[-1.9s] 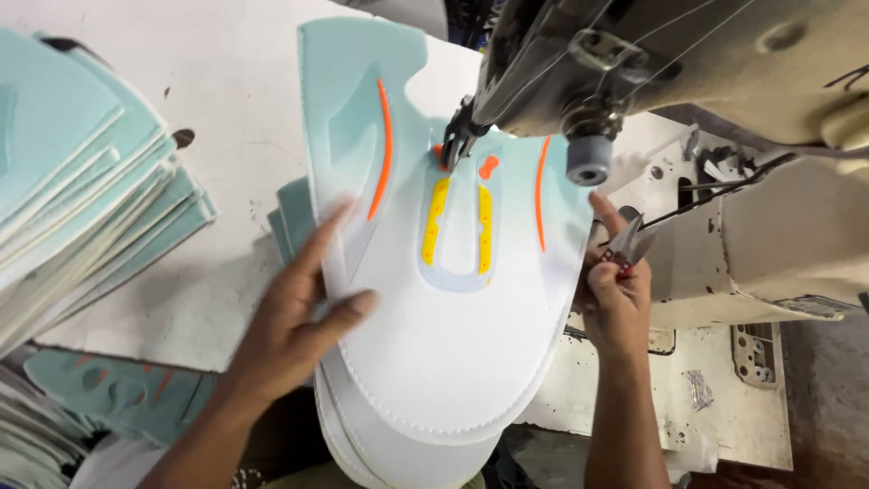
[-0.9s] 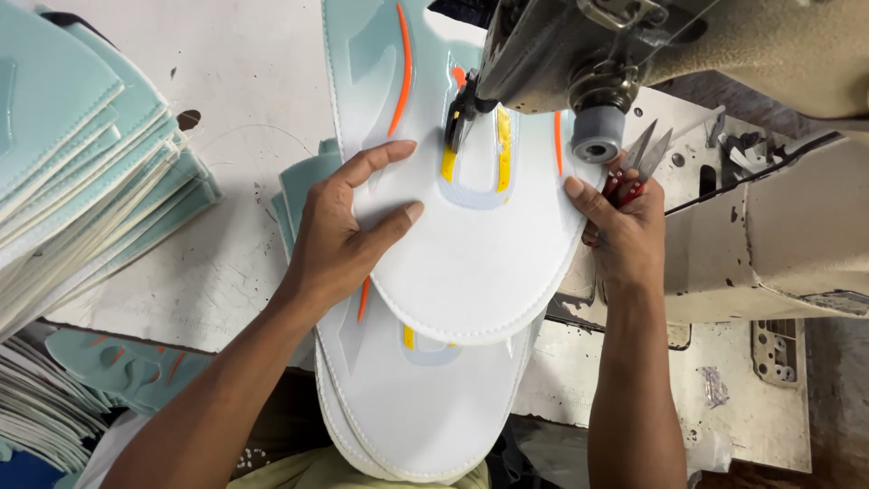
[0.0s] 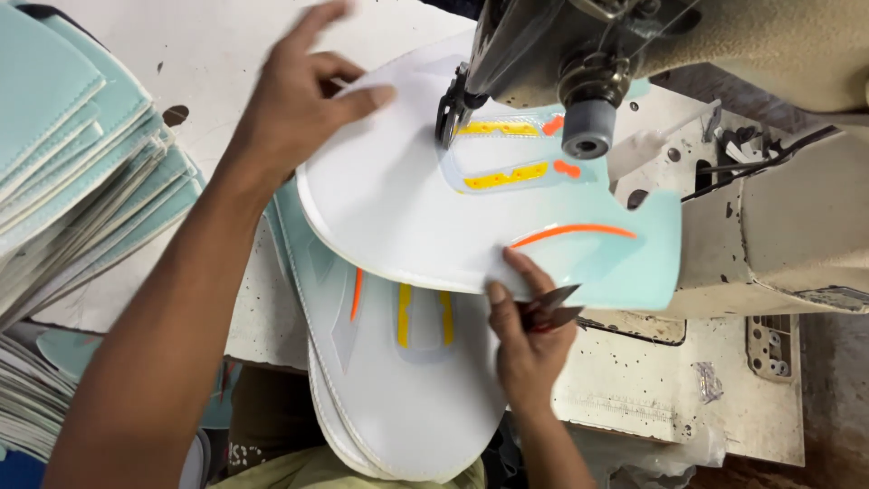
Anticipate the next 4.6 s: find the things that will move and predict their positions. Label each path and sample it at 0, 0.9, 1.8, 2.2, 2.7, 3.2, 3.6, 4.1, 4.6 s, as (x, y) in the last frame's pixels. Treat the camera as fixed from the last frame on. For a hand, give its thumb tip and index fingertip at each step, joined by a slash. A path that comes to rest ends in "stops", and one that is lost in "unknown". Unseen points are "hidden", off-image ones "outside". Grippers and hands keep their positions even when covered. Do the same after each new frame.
red-handled scissors: (546, 312) (659, 113) (608, 271) (616, 226) (618, 165) (542, 350) (571, 337) outside (565, 362)
mint and white shoe upper: (494, 158) (499, 166) (464, 176) (470, 132) (467, 88) (451, 87) stops
mint and white shoe upper: (425, 326) (425, 326) (425, 326) (425, 326) (425, 326) (425, 326) (431, 347) outside (416, 313)
left hand: (396, 122)/(372, 40) (416, 210)/(421, 151) (335, 208)/(322, 136) (343, 159)/(330, 90) (345, 122)/(327, 60) (336, 363)/(295, 304) (342, 377)/(283, 285) outside (340, 278)/(334, 230)
right hand: (492, 285)/(509, 254) (642, 101)/(651, 92) (554, 252)/(585, 210) (564, 209)/(590, 175) (566, 156)/(576, 144) (509, 331)/(531, 308) (518, 336)/(540, 308) outside (498, 342)/(526, 303)

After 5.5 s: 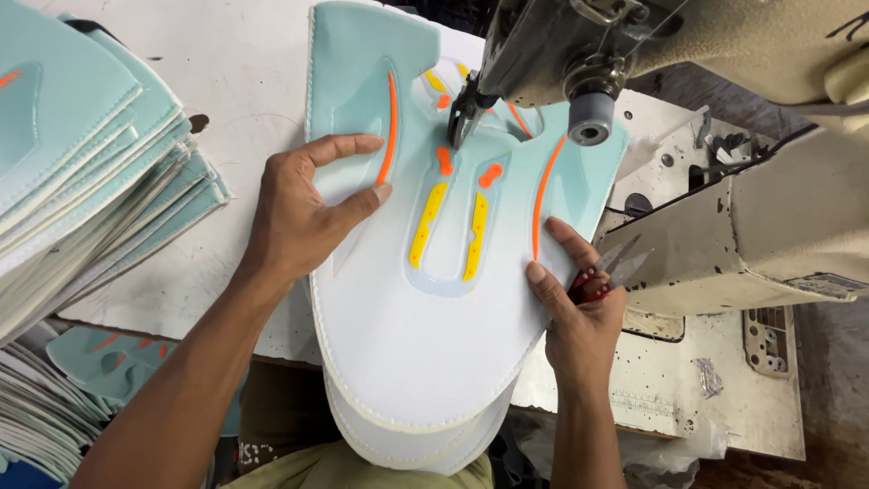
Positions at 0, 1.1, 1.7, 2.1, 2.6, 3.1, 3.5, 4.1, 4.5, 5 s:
red-handled scissors: (602, 276) (653, 185) (658, 154) (661, 134) (624, 228) (621, 180) (624, 154) (604, 231) (531, 293) (593, 226)
mint and white shoe upper: (452, 79) (445, 63) outside outside hidden hidden hidden hidden hidden hidden
mint and white shoe upper: (448, 242) (469, 193) (469, 193) (469, 193) (474, 204) (476, 170) (482, 144) (494, 137) (503, 155) (504, 156)
left hand: (385, 191)/(376, 151) (340, 63)/(342, 61) outside outside (422, 280)/(407, 216) (430, 236)/(414, 177) (436, 199)/(423, 142) (415, 149)/(439, 97) (382, 170)/(304, 97) (441, 205)/(426, 143)
right hand: (530, 267)/(550, 229) (647, 196)/(644, 176) (537, 84)/(525, 62) (613, 132)/(629, 121) (565, 235)/(571, 196) (562, 192)/(569, 156) (568, 167)/(577, 163) (541, 222)/(547, 201) (488, 268)/(495, 240) (615, 263)/(601, 259)

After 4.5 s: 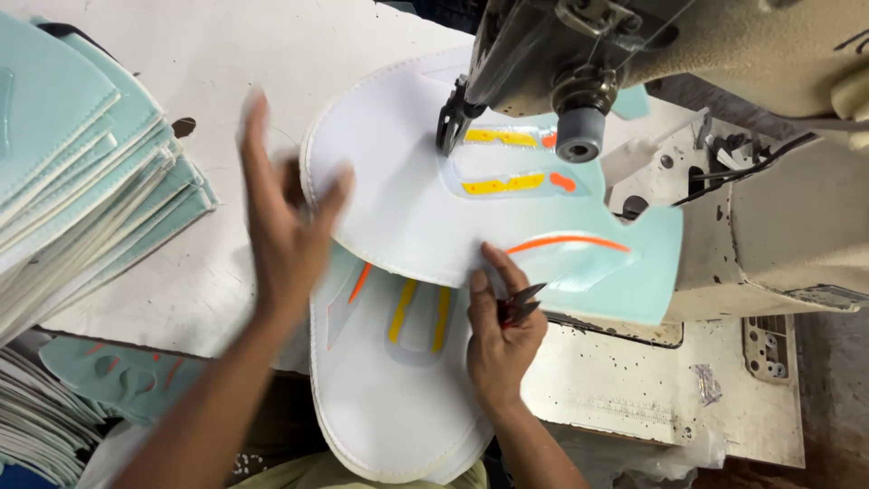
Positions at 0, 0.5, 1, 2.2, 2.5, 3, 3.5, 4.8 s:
red-handled scissors: (519, 306) (583, 237) (649, 168) (621, 217) (621, 178) (551, 344) (573, 344) (609, 292)
mint and white shoe upper: (494, 160) (493, 166) (489, 181) (470, 135) (467, 102) (445, 92) stops
mint and white shoe upper: (421, 323) (421, 323) (421, 323) (421, 323) (421, 323) (421, 323) (418, 403) (428, 290)
left hand: (363, 182)/(282, 105) (424, 219)/(410, 153) (400, 169)/(429, 113) (355, 152)/(343, 79) (359, 138)/(343, 69) (338, 339)/(300, 282) (347, 382)/(292, 281) (355, 235)/(358, 205)
right hand: (475, 279)/(483, 250) (603, 280)/(589, 274) (601, 185)/(609, 177) (566, 207)/(587, 170) (570, 174)/(572, 168) (518, 330)/(539, 305) (521, 344)/(558, 305) (542, 276)/(556, 251)

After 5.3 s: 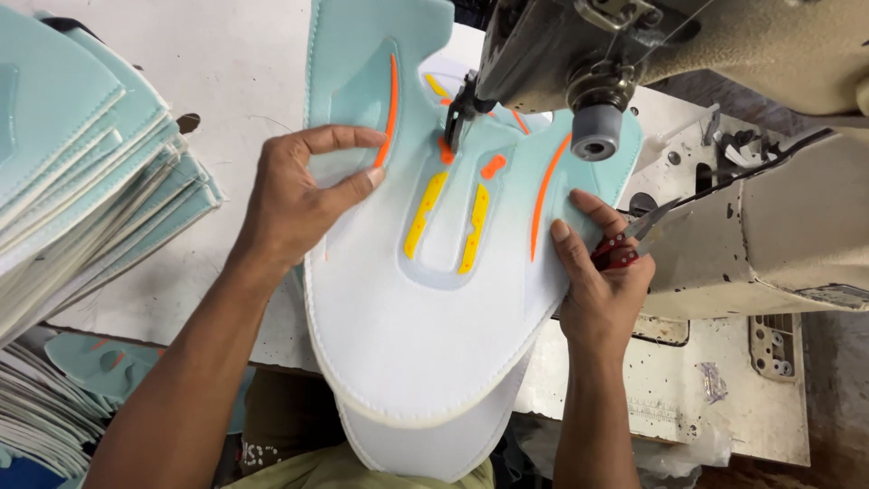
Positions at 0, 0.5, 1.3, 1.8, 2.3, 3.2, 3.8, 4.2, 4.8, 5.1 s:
red-handled scissors: (626, 243) (635, 185) hidden hidden (628, 246) (630, 177) (584, 283) (497, 321) (638, 115) (646, 238)
mint and white shoe upper: (451, 82) (451, 82) outside outside hidden hidden hidden hidden hidden hidden
mint and white shoe upper: (449, 231) (465, 204) (467, 201) (467, 201) (470, 219) (483, 157) (505, 159) (502, 178) (502, 181) (481, 199)
left hand: (379, 175)/(380, 149) (319, 124)/(295, 93) outside outside (406, 291)/(398, 232) (425, 210)/(418, 155) (405, 135)/(384, 57) (438, 267)/(406, 193) (410, 195)/(419, 139) (399, 184)/(371, 93)
right hand: (558, 226)/(574, 201) (593, 186)/(603, 166) (539, 96)/(531, 87) (624, 135)/(640, 116) (562, 253)/(571, 208) (569, 185)/(578, 164) (522, 270)/(532, 234) (457, 304)/(473, 259) (604, 145)/(636, 125) (590, 249)/(601, 244)

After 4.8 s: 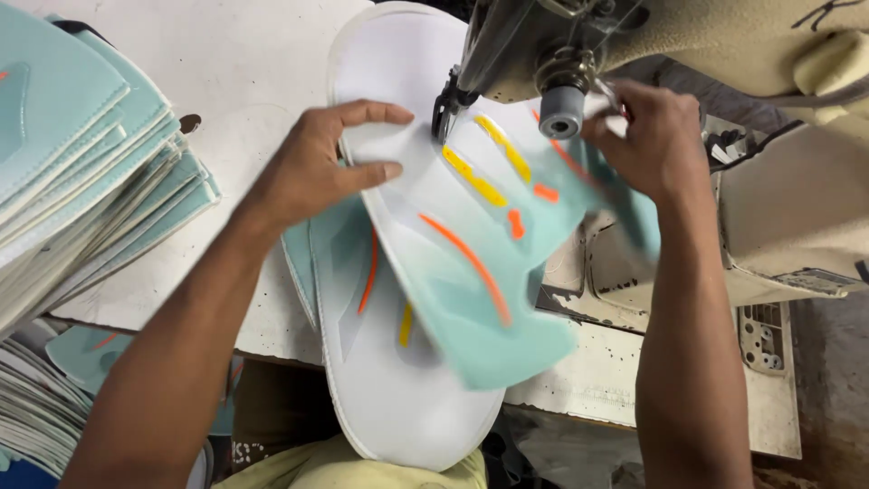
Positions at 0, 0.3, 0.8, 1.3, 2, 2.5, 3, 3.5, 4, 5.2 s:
red-handled scissors: (612, 102) (621, 218) (595, 255) (618, 202) (542, 349) (529, 349) outside (576, 303) (585, 256) (553, 133)
mint and white shoe upper: (485, 163) (465, 181) (458, 159) (468, 117) (462, 101) (462, 101) (462, 101) (462, 101) (462, 101) (442, 26)
mint and white shoe upper: (414, 346) (414, 346) (414, 346) (414, 346) (414, 346) (405, 348) outside (414, 278) (428, 234) (453, 189)
left hand: (395, 171)/(404, 119) (386, 161)/(361, 77) (352, 167)/(347, 111) (363, 128)/(356, 76) (335, 345)/(291, 288) (332, 334)/(289, 292) outside (344, 229)/(343, 200) (359, 183)/(356, 152) (342, 16)/(362, 25)
right hand: (581, 130)/(611, 112) (569, 229)/(580, 226) (546, 239)/(557, 217) (558, 192)/(568, 175) (513, 340)/(539, 313) (487, 344)/(510, 311) (523, 466)/(538, 459) (515, 280)/(538, 255) (524, 243)/(543, 213) (546, 142)/(571, 130)

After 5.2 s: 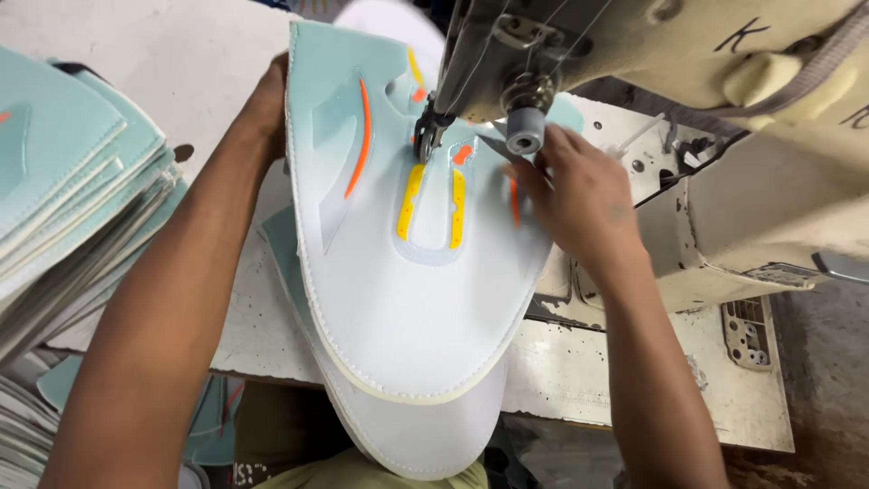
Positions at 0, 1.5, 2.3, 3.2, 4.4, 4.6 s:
red-handled scissors: (523, 156) (574, 215) (574, 172) (463, 306) (592, 266) (576, 253)
mint and white shoe upper: (432, 213) (434, 202) (443, 155) (463, 175) (440, 199) (433, 181)
left hand: (317, 55)/(337, 61) (378, 245)/(371, 193) (388, 185)/(384, 135) (400, 243)/(379, 192) (338, 218)/(325, 154) (331, 187)/(320, 133)
right hand: (517, 165)/(540, 152) (510, 226)/(520, 187) (515, 179)/(522, 156) (432, 304)/(443, 262) (538, 261)/(547, 245) (525, 248)/(534, 229)

